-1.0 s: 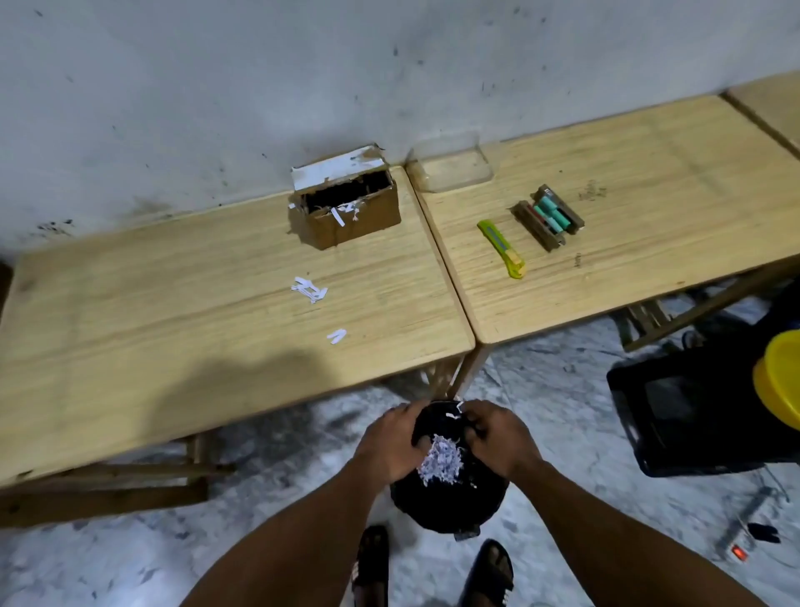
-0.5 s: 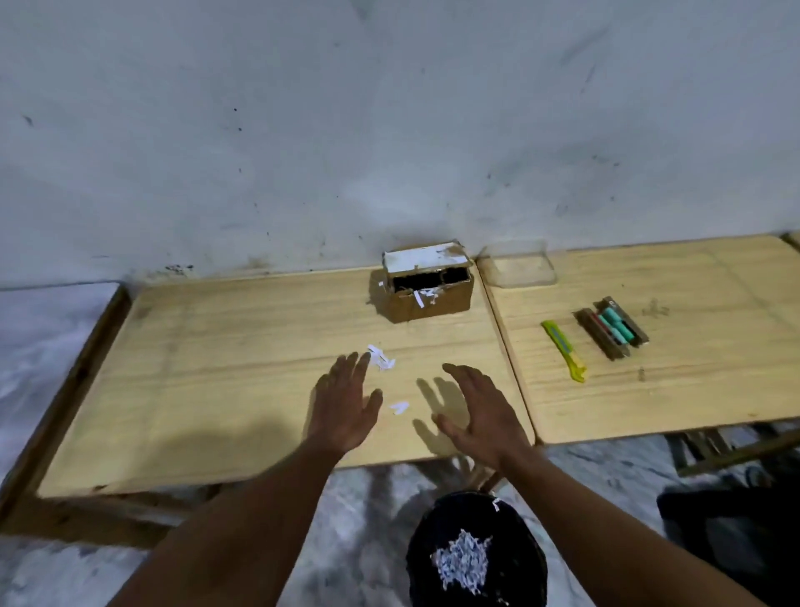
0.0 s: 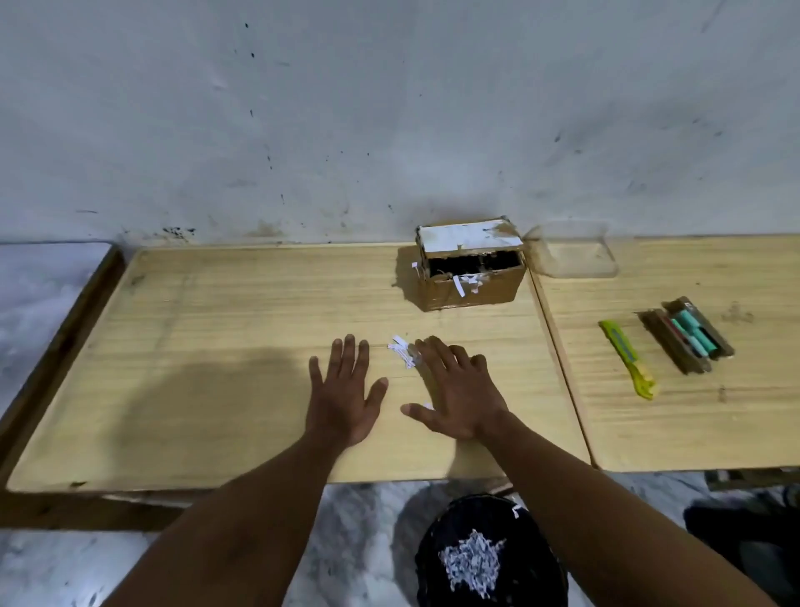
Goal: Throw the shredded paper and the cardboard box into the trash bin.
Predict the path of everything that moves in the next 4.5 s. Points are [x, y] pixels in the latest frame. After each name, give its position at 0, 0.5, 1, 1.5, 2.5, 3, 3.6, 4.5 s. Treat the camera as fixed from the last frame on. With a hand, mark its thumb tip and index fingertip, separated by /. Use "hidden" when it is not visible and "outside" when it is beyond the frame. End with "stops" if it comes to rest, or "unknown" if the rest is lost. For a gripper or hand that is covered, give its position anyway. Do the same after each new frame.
white shredded paper scraps: [401, 350] [400, 357] [400, 369] [401, 366] hidden hidden hidden hidden
left hand: [380, 380]/[361, 343] [373, 377]/[362, 344] [375, 377]/[361, 343] [375, 375]/[361, 342] [412, 413]/[395, 373] [424, 423]/[407, 381] [428, 421]/[412, 383] [435, 217]/[402, 233]
right hand: [405, 405]/[418, 342] [401, 359]/[410, 358] [410, 414]/[421, 401] [399, 375]/[407, 361] [503, 557]/[513, 560] [529, 576]/[530, 557] [570, 528]/[562, 518] [512, 220]/[532, 207]

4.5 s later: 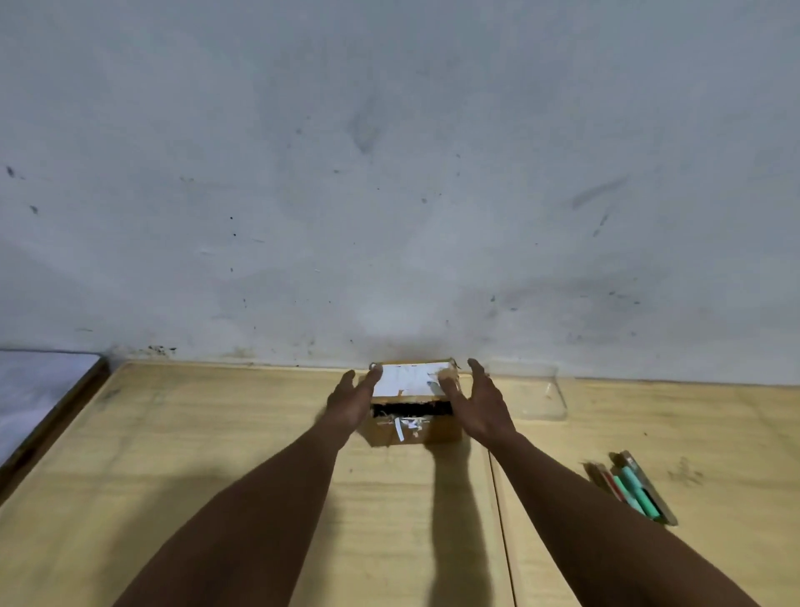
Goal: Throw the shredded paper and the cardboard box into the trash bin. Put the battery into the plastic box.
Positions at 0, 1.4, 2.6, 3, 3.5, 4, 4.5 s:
brown cardboard box with white flap: [412, 400] [459, 526] outside outside hidden hidden hidden
battery pack with teal cells: [634, 489] [634, 489] [634, 489] [634, 489] [634, 489] [606, 468] [611, 475]
left hand: [378, 364]/[354, 371] [442, 495]/[415, 466] outside outside [502, 497]/[488, 487] [472, 466]/[451, 442] [472, 469]/[457, 432]
right hand: [444, 373]/[470, 357] [492, 523]/[525, 495] outside outside [614, 520]/[623, 485] [574, 461]/[625, 445] [598, 468]/[624, 451]

